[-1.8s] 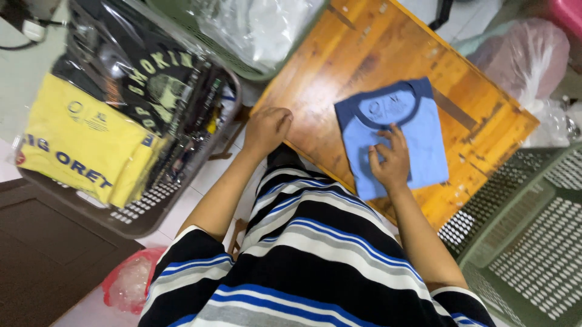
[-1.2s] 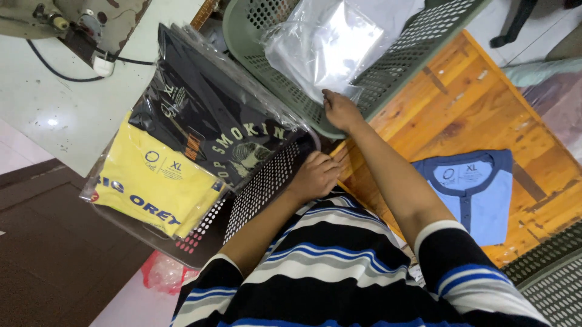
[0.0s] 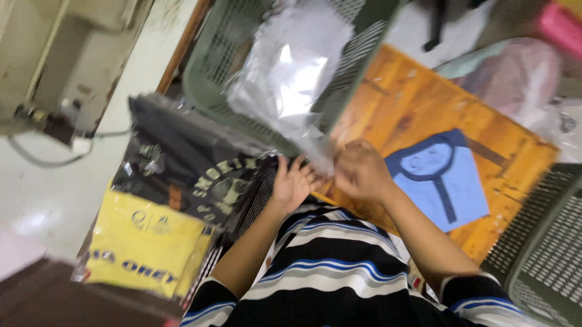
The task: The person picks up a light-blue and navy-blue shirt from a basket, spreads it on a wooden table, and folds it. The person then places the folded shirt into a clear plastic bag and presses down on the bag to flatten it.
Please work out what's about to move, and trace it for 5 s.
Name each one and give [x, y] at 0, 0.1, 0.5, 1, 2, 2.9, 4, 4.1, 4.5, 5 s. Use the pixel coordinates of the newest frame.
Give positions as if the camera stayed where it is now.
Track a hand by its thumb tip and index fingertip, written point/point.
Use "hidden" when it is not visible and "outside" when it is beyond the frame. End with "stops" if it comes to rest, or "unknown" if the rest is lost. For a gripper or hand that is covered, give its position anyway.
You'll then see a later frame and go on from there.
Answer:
light-blue and navy folded shirt: [438, 182] [438, 182] [438, 182] [438, 182] [438, 182] [437, 189] [446, 227] [445, 228] [445, 224] [448, 212]
clear plastic bag: [293, 104] [307, 141] [397, 192] [446, 200] [429, 195] [386, 173] [403, 171] [404, 171] [408, 166] [407, 166]
left hand: [286, 156]/[314, 154] [302, 160]/[335, 161] [372, 188]/[397, 189] [403, 206]/[392, 193] [446, 250]/[432, 214] [428, 214]/[426, 193] [433, 189]/[426, 179] [433, 188]/[426, 179] [433, 198]/[430, 185] [420, 210]/[421, 194]
right hand: [331, 173]/[339, 172] [359, 211]/[370, 209] [466, 245]/[467, 243] [488, 248]/[489, 246] [467, 207]/[468, 206] [448, 197]/[461, 191] [454, 201]/[462, 189] [452, 202]/[455, 194] [450, 195]/[451, 186] [470, 184]/[482, 179]

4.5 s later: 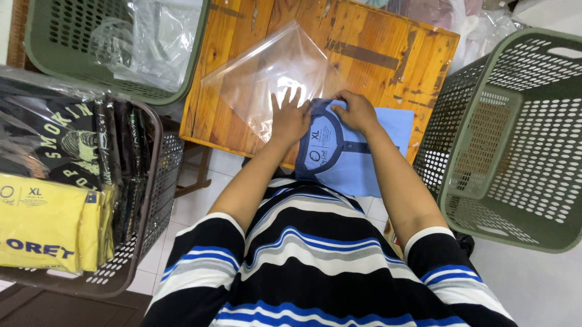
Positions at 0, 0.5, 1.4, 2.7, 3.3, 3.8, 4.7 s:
light-blue and navy folded shirt: [355, 149] [359, 137] [356, 133] [348, 131] [348, 128] [366, 130] [322, 126]
clear plastic bag: [273, 82] [275, 83] [268, 90] [274, 82] [309, 85] [347, 93] [335, 85]
left hand: [310, 112]/[309, 101] [304, 131]/[304, 114] [289, 151]/[285, 155] [283, 146]/[282, 144] [295, 147]/[293, 145] [321, 156]/[317, 155] [273, 114]/[274, 113]
right hand: [333, 107]/[334, 97] [356, 91]/[367, 82] [302, 150]/[298, 144] [360, 73]/[367, 73] [382, 98]/[383, 96] [418, 133]/[417, 130] [363, 144]/[360, 149]

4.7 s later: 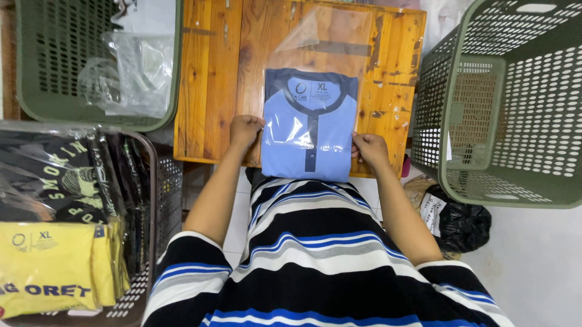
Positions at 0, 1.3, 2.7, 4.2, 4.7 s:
light-blue and navy folded shirt: [310, 124] [313, 80] [306, 102] stops
clear plastic bag: [316, 84] [315, 81] [307, 106] stops
left hand: [262, 122]/[262, 121] [264, 127]/[263, 129] [299, 135]/[293, 110] [295, 85]/[280, 56] [293, 128]/[279, 103]
right hand: [353, 134]/[351, 140] [356, 135]/[355, 144] [307, 131]/[315, 104] [308, 83]/[317, 57] [311, 130]/[320, 104]

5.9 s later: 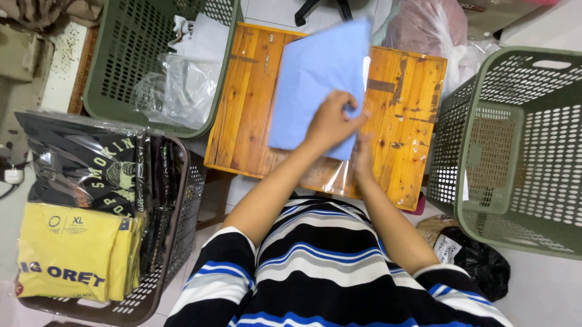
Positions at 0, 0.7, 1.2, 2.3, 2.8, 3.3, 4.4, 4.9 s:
light-blue and navy folded shirt: [320, 89] [320, 115] [314, 108] [315, 115] stops
clear plastic bag: [320, 94] [321, 121] [316, 113] [320, 123] stops
left hand: [359, 118]/[349, 109] [310, 150]/[305, 130] [296, 158]/[297, 138] [297, 191]/[309, 174] [297, 191]/[310, 174] [297, 194]/[309, 175] [298, 195]/[310, 174] [281, 165]/[275, 163]
right hand: [364, 133]/[350, 129] [319, 147]/[322, 126] [318, 139]/[319, 119] [313, 194]/[311, 188] [312, 192]/[307, 182] [315, 190]/[311, 184] [524, 203]/[529, 211] [389, 153]/[396, 147]

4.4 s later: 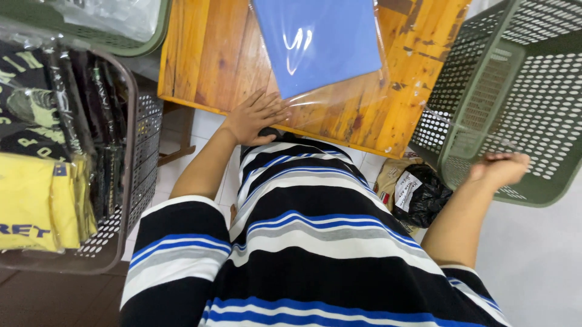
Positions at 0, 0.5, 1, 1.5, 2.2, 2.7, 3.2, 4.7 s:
clear plastic bag: [320, 45] [320, 45] [312, 41] [313, 41] [312, 41] [313, 34] [309, 27] [311, 25]
left hand: [276, 138]/[291, 113] [254, 97]/[248, 93] [263, 104]/[263, 100] [268, 104]/[267, 105] [263, 103]/[259, 97] [266, 110]/[263, 91] [258, 89]/[257, 86] [251, 85]/[247, 81]
right hand: [509, 158]/[510, 166] [385, 92]/[394, 86] [374, 84]/[372, 81] [372, 83]/[372, 82] [369, 85]/[374, 75] [370, 87]/[365, 78] [362, 82]/[362, 80] [366, 71]/[366, 75]

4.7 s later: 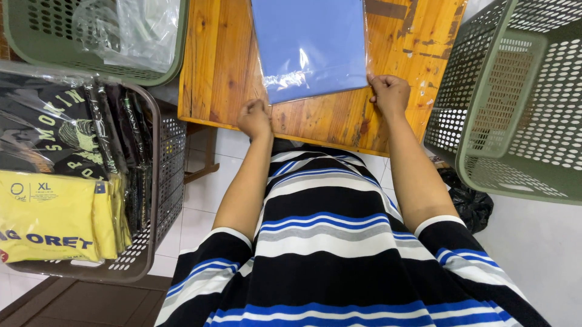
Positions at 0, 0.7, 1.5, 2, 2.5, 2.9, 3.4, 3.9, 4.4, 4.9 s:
light-blue and navy folded shirt: [311, 41] [311, 41] [311, 41] [311, 41] [311, 41] [311, 41] [311, 41] [315, 30] [317, 85] [319, 83]
clear plastic bag: [311, 42] [310, 40] [310, 34] [310, 36] [311, 35] [310, 34] [310, 34] [315, 31] [317, 85] [319, 83]
left hand: [263, 103]/[259, 99] [267, 91]/[264, 88] [266, 90]/[266, 90] [264, 93]/[263, 91] [270, 90]/[265, 91] [271, 83]/[256, 67] [279, 88]/[260, 70] [293, 76]/[284, 73] [296, 94]/[285, 68] [305, 103]/[298, 74]
right hand: [371, 78]/[371, 82] [384, 62]/[380, 64] [376, 57]/[373, 61] [369, 65]/[370, 65] [370, 64]/[372, 63] [370, 48]/[378, 37] [317, 100]/[330, 55] [325, 91]/[319, 66] [373, 77]/[398, 57] [322, 106]/[334, 79]

